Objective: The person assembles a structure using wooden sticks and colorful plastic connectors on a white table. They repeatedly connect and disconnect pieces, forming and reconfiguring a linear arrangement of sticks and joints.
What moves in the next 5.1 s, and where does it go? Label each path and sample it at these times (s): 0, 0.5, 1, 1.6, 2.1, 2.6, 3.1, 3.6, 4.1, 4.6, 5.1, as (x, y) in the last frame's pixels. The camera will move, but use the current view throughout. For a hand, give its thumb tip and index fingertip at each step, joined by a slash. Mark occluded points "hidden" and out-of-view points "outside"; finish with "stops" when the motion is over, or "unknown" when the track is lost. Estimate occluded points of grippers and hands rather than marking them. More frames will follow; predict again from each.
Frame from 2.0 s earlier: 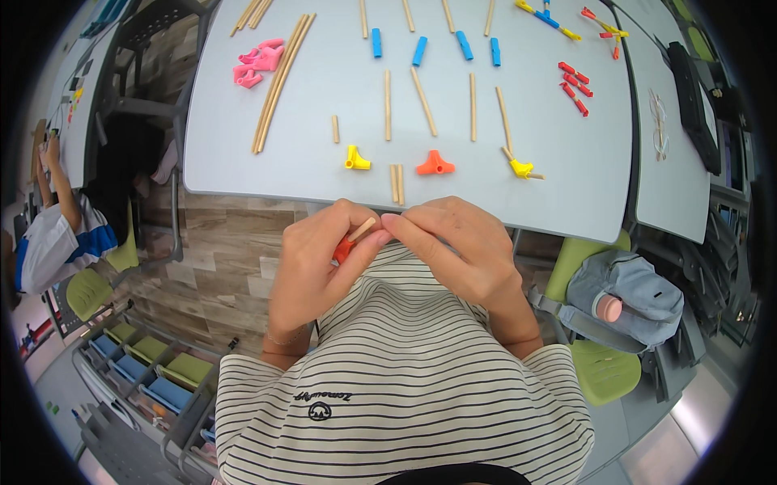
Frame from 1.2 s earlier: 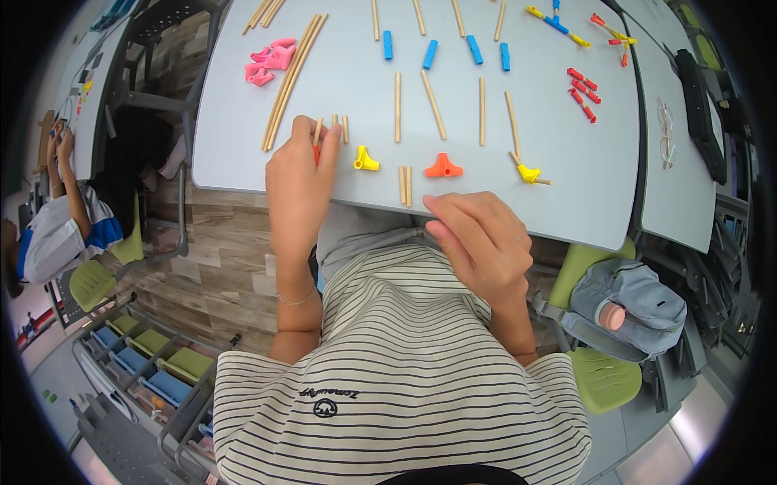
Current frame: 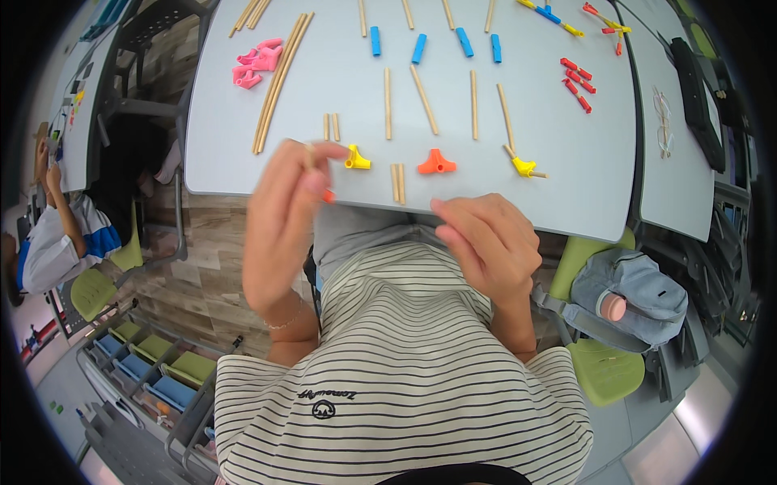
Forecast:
orange T-shaped connector: (328, 195) (467, 192) (470, 212) (470, 266) (446, 257) (461, 227) (483, 174) (470, 165) stops
short wooden stick: (311, 158) (481, 177) (492, 188) (512, 247) (552, 245) (489, 225) (474, 226) (461, 227) (448, 228) (391, 185) (385, 176)
left hand: (336, 177)/(345, 162) (444, 210)/(448, 174) (470, 237)/(469, 198) (477, 277)/(469, 253) (434, 219)/(454, 252) (450, 201)/(476, 208) (435, 179)/(439, 157) (429, 173)/(432, 155) (419, 249)/(415, 205) (369, 223)/(359, 185) (372, 219)/(370, 193)
right hand: (433, 230)/(444, 207) (476, 198)/(484, 182) (474, 222)/(481, 205) (485, 250)/(496, 243) (563, 251)/(545, 232) (471, 233)/(473, 205) (488, 185)/(495, 171) (477, 180)/(485, 165) (432, 231)/(453, 217) (389, 211)/(392, 182) (381, 195)/(392, 165)

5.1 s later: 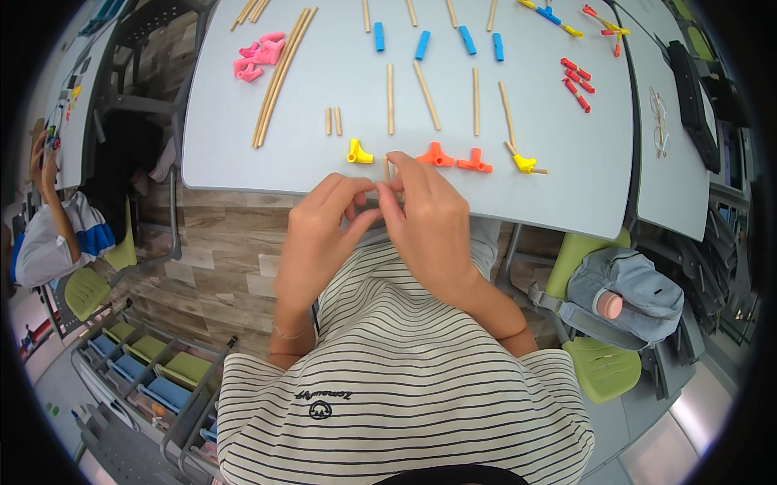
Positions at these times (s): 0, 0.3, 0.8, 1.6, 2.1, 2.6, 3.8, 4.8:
yellow corner connector: (524, 164) (524, 164) (523, 162) (499, 234) (511, 285) (485, 319) (365, 199) (479, 243)
short wooden stick: (540, 171) (540, 171) (543, 170) (526, 218) (543, 254) (496, 221) (390, 173) (390, 173)
very short wooden stick: (510, 149) (510, 149) (509, 148) (474, 230) (487, 261) (453, 301) (330, 200) hidden
left hand: (373, 214)/(372, 188) (377, 206)/(374, 183) (392, 202)/(381, 183) (493, 247)/(496, 228) (500, 279)/(503, 278) (474, 336)/(481, 309) (372, 216)/(359, 190) (474, 235)/(451, 225)
right hand: (383, 191)/(394, 160) (396, 210)/(410, 184) (536, 163)/(546, 156) (511, 220)/(511, 213) (555, 251)/(530, 258) (495, 199)/(502, 174) (430, 209)/(438, 191) (495, 221)/(480, 257)

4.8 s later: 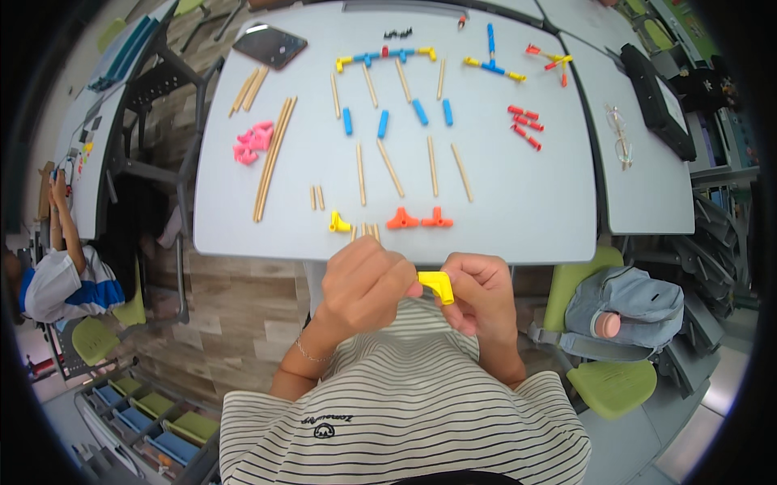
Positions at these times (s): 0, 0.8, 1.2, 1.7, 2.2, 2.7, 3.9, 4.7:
yellow corner connector: (438, 285) (431, 252) (453, 240) (468, 273) (446, 271) (560, 252) (477, 211) (482, 222)
very short wooden stick: hidden hidden hidden hidden hidden (344, 253) (301, 192) (451, 254)
left hand: (427, 277)/(408, 272) (432, 253)/(403, 243) (435, 238)/(409, 239) (431, 243)/(433, 272) (423, 253)/(416, 283) (337, 244)/(349, 275) (305, 195)/(296, 202) (446, 264)/(442, 253)
right hand: (448, 264)/(440, 296) (435, 248)/(432, 268) (438, 248)/(445, 217) (447, 249)/(444, 228) (430, 284)/(435, 249) (559, 256)/(543, 228) (478, 218)/(480, 201) (480, 230)/(482, 209)

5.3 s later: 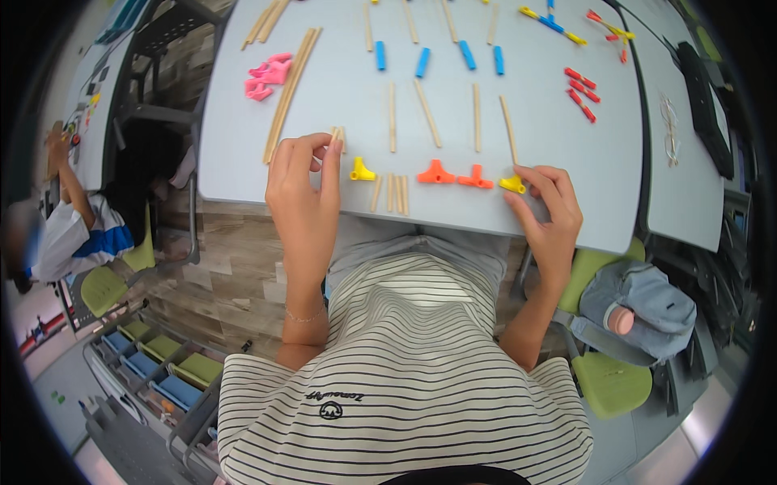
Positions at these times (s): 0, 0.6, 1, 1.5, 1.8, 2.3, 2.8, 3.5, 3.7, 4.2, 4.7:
very short wooden stick: (334, 137) (318, 139) stops
left hand: (337, 149)/(331, 145) (324, 142)/(313, 144) (283, 111)/(268, 103) (285, 77)/(285, 63) (278, 74)/(273, 54) (376, 5)/outside (386, 16)/outside (383, 37)/(365, 5) (385, 36)/(365, 6) outside outside
right hand: (510, 195)/(521, 173) (526, 182)/(530, 167) (542, 175)/(538, 164) (555, 171)/(541, 161) (555, 154)/(545, 145) (496, 47)/(494, 22) (477, 43)/(477, 17) (482, 46)/(485, 28) (483, 47)/(488, 29) (532, 28)/(523, 14) (557, 27)/(516, 27)

